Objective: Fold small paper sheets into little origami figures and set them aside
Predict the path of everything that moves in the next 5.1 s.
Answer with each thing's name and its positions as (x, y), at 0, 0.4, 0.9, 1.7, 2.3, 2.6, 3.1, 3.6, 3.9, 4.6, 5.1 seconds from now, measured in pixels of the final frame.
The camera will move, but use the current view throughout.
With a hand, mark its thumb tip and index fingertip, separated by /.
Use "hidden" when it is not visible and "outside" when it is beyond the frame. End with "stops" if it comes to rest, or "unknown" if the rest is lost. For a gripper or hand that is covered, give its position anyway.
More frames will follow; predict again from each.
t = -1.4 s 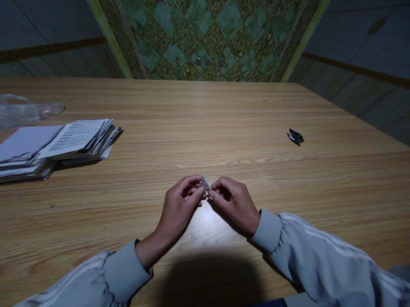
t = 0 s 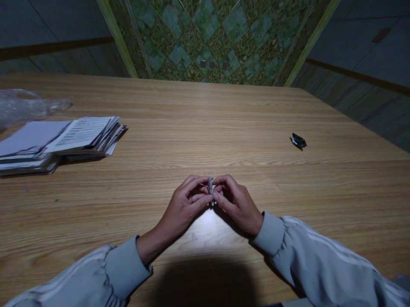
white printed paper boat: (211, 189) (210, 188) (210, 190) (207, 189) (210, 194) (210, 195) (209, 193) (209, 196) (210, 198) (214, 197) (210, 196)
left hand: (213, 195)/(214, 182) (213, 196)/(214, 182) (208, 196)/(210, 182) (211, 193)/(201, 186) (214, 196)/(210, 194) (213, 195)/(211, 198) (213, 196)/(212, 197) (216, 202)/(216, 203) (214, 201)/(214, 209) (211, 196)/(211, 204) (216, 203)/(211, 201)
right hand: (212, 193)/(211, 187) (215, 194)/(213, 188) (217, 194)/(208, 189) (218, 195)/(210, 192) (212, 192)/(213, 195) (212, 193)/(212, 195) (214, 192)/(215, 196) (213, 193)/(216, 199) (212, 195)/(213, 197) (218, 188)/(212, 189) (214, 191)/(214, 196)

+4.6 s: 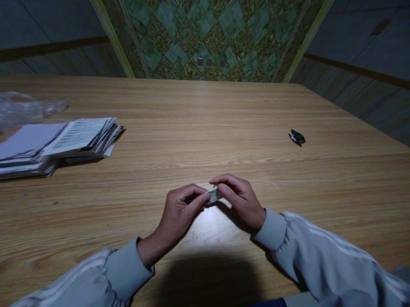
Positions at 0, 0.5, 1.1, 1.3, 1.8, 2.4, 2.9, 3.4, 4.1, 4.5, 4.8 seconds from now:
white printed paper boat: (213, 195) (210, 195) (210, 193) (211, 194) (210, 194) (210, 195) (211, 196) (211, 197) (209, 185) (209, 182) (209, 181)
left hand: (210, 194)/(211, 202) (215, 201)/(211, 200) (212, 195)/(210, 195) (209, 194)/(209, 198) (209, 193)/(209, 196) (209, 194)/(209, 198) (208, 194)/(209, 198) (207, 192)/(207, 197) (199, 183)/(196, 184) (196, 181)/(192, 182) (195, 181)/(191, 183)
right hand: (217, 186)/(211, 187) (213, 189)/(214, 195) (213, 191)/(215, 197) (212, 191)/(213, 197) (211, 193)/(212, 197) (211, 194)/(212, 197) (212, 193)/(212, 198) (213, 192)/(212, 196) (221, 180)/(222, 183) (222, 177)/(225, 181) (225, 174)/(228, 179)

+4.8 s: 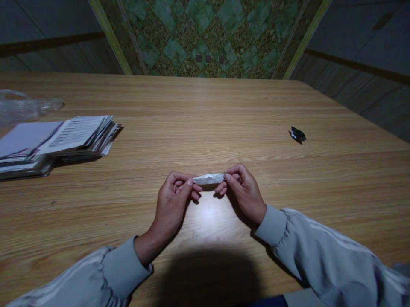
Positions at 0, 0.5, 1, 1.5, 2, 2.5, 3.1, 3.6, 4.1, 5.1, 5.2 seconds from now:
white printed paper boat: (209, 179) (207, 186) (208, 189) (209, 188) (209, 188) (207, 183) (209, 182) (212, 183) (206, 184) (266, 140) (276, 140)
left hand: (195, 179)/(190, 182) (212, 195)/(199, 180) (207, 193)/(204, 183) (207, 190)/(205, 187) (206, 190)/(204, 187) (205, 188)/(205, 179) (207, 189)/(207, 182) (207, 192)/(210, 183) (206, 191)/(210, 185) (206, 189)/(209, 179) (206, 188)/(211, 181)
right hand: (224, 173)/(227, 177) (219, 183)/(221, 184) (210, 194)/(213, 186) (213, 192)/(216, 187) (215, 188)/(219, 187) (217, 186)/(218, 178) (220, 183)/(217, 181) (212, 190)/(212, 189) (211, 191)/(208, 190) (267, 143)/(268, 147) (280, 140)/(283, 143)

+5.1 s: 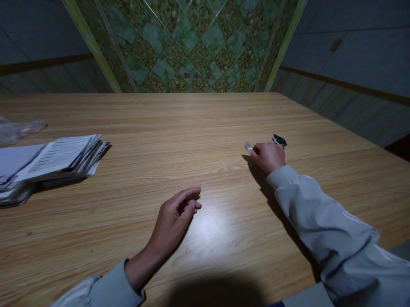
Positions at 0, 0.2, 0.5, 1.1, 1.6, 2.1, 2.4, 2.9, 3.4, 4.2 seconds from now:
white printed paper boat: (250, 149) (260, 148) (266, 139) (271, 136) (274, 138) stops
small printed paper sheet: (55, 157) (55, 157) (55, 157) (55, 157) (55, 157) (55, 157) (55, 157) (54, 153) (52, 152) (199, 197)
left hand: (196, 201)/(199, 191) (196, 201)/(201, 193) (196, 201)/(202, 195) (194, 201)/(202, 197) (165, 180)/(172, 179) (56, 172)/(61, 166) (57, 173)/(62, 169) (52, 171)/(44, 171) (46, 166)/(37, 168) (205, 220)/(205, 224)
right hand: (252, 151)/(254, 155) (264, 147)/(267, 150) (272, 139)/(274, 140) (277, 135)/(278, 136) (229, 165)/(230, 169) (197, 216)/(199, 224) (199, 214)/(200, 223) (198, 215)/(201, 223) (198, 215)/(201, 224) (212, 209)/(203, 206)

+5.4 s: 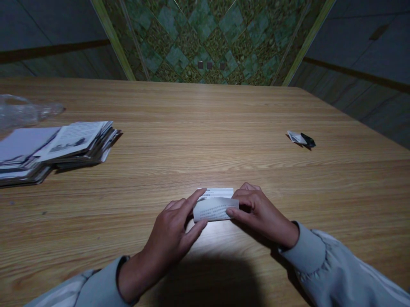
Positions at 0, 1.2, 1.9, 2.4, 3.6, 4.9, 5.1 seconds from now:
left hand: (205, 218)/(205, 191) (203, 211)/(202, 185) (204, 205)/(203, 186) (204, 205)/(204, 201) (212, 211)/(214, 210) (184, 228)/(202, 218) (185, 228)/(204, 221)
right hand: (224, 211)/(236, 219) (227, 203)/(238, 212) (228, 198)/(237, 206) (228, 197)/(236, 204) (229, 197)/(230, 199) (237, 217)/(241, 222) (240, 212)/(244, 218)

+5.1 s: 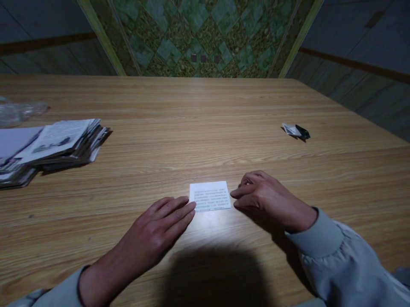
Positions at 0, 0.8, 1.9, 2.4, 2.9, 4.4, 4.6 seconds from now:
small printed paper sheet: (210, 196) (205, 189) (210, 199) stops
left hand: (177, 224)/(197, 216) (199, 208)/(202, 206) (201, 212)/(203, 216) (206, 206)/(204, 212) (209, 203)/(208, 200) (202, 201)/(199, 206) (202, 201)/(197, 204)
right hand: (233, 206)/(237, 211) (211, 204)/(211, 205) (215, 219)/(217, 217) (211, 212)/(219, 217) (212, 213)/(217, 210) (213, 210)/(219, 214) (213, 210)/(218, 214)

